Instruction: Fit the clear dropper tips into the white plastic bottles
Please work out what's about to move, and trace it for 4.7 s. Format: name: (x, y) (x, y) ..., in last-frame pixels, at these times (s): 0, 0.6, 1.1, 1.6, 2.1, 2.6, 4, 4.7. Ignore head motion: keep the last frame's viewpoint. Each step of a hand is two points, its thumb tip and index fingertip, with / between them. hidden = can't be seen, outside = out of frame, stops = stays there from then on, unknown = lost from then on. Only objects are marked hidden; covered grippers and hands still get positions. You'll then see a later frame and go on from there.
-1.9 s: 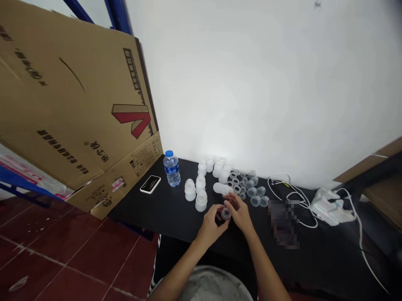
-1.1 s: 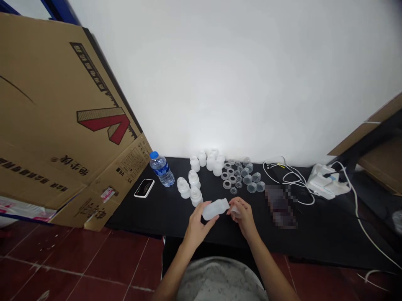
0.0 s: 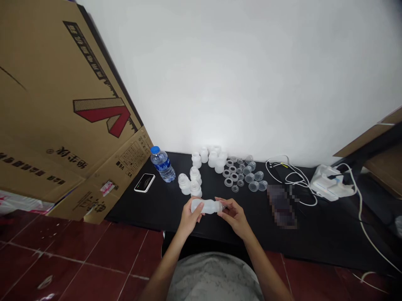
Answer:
left hand: (203, 202)/(204, 204) (204, 204)/(203, 206) (203, 205)/(203, 204) (204, 206)/(203, 202) (206, 208)/(205, 203) (210, 215)/(207, 207) (208, 207)/(207, 203) (209, 207)/(207, 200)
right hand: (220, 214)/(221, 206) (217, 217)/(221, 210) (225, 206)/(225, 215) (225, 204)/(228, 219) (222, 207)/(221, 205) (223, 206)/(221, 209) (229, 205)/(227, 203) (246, 193)/(250, 183)

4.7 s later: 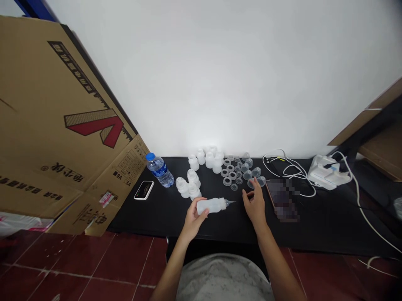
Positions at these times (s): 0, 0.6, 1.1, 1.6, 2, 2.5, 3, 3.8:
clear dome cap: (251, 183) (241, 196) (237, 199) (229, 201) (228, 202) (227, 206) stops
right hand: (244, 190)/(248, 180) (240, 192)/(243, 191) (243, 195)/(243, 197) (235, 200)/(234, 199) (232, 204)/(233, 200) (228, 210)/(234, 211) (227, 210)/(233, 209) (229, 210)/(227, 207)

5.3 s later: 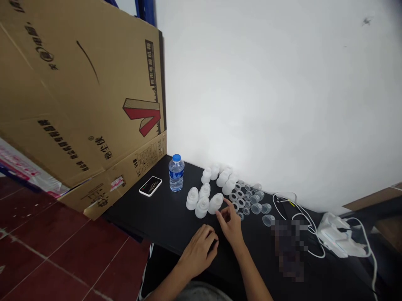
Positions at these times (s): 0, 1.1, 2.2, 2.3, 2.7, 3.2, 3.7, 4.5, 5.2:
clear dropper tip: hidden (236, 215) (225, 226) (225, 225) (222, 227) (223, 227) (225, 230) (224, 225) (223, 224)
left hand: (213, 244)/(218, 243) (219, 229)/(221, 227) (224, 234)/(222, 225) (224, 234)/(222, 224) (223, 232)/(219, 225) (225, 235)/(220, 227) (225, 238)/(225, 228) (220, 229)/(221, 222) (220, 228)/(219, 230)
right hand: (220, 210)/(223, 200) (240, 215)/(238, 213) (226, 228)/(224, 222) (227, 229)/(223, 222) (229, 234)/(225, 210) (229, 236)/(221, 219) (226, 238)/(220, 221) (223, 232)/(220, 219) (224, 230)/(222, 219)

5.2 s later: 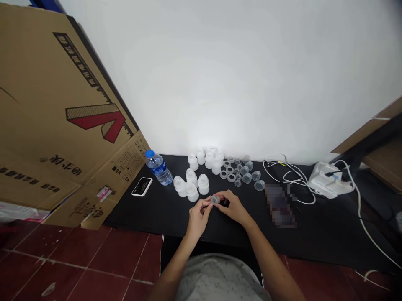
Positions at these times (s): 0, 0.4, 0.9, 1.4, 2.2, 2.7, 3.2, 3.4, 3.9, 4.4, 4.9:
translucent collar ring: (215, 200) (217, 198) (219, 196) (226, 188) hidden hidden (226, 187) (226, 187) (226, 187) (225, 193) (225, 193)
clear dropper tip: (215, 200) (216, 198) (218, 195) (226, 187) hidden hidden (226, 186) (226, 186) (228, 185) (226, 190) (227, 191)
white plastic bottle: (216, 166) (216, 166) (216, 166) (216, 166) (224, 188) (216, 194) (214, 203) (212, 200) stops
left hand: (211, 205)/(212, 206) (211, 203)/(214, 204) (211, 203)/(213, 202) (213, 206)/(216, 210) (209, 204)/(211, 200) (212, 206)/(206, 193) (216, 210)/(215, 200) (214, 208)/(212, 197) (212, 206)/(211, 198) stops
right hand: (217, 205)/(214, 196) (218, 202)/(215, 194) (219, 197)/(218, 190) (227, 185)/(228, 175) (235, 183)/(235, 185) (227, 192)/(232, 196) (224, 194)/(221, 193) (229, 187)/(223, 184) (229, 186)/(228, 181) (225, 187)/(224, 189) (225, 188)/(225, 190)

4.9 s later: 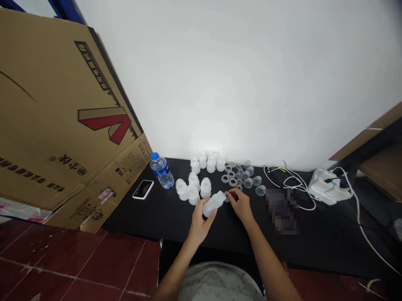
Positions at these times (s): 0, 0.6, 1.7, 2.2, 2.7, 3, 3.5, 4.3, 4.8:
left hand: (214, 209)/(210, 201) (213, 209)/(209, 201) (214, 209)/(212, 199) (214, 209)/(213, 201) (216, 210)/(214, 200) (215, 210)/(213, 200) (215, 210)/(213, 200) (212, 209)/(212, 205) (207, 206)/(212, 209)
right hand: (226, 192)/(227, 194) (229, 190)/(230, 194) (232, 189)/(233, 195) (230, 194)/(227, 192) (231, 191)/(230, 194) (229, 191)/(235, 202) (229, 191)/(236, 205) (228, 196)/(230, 200) (228, 200)/(223, 195)

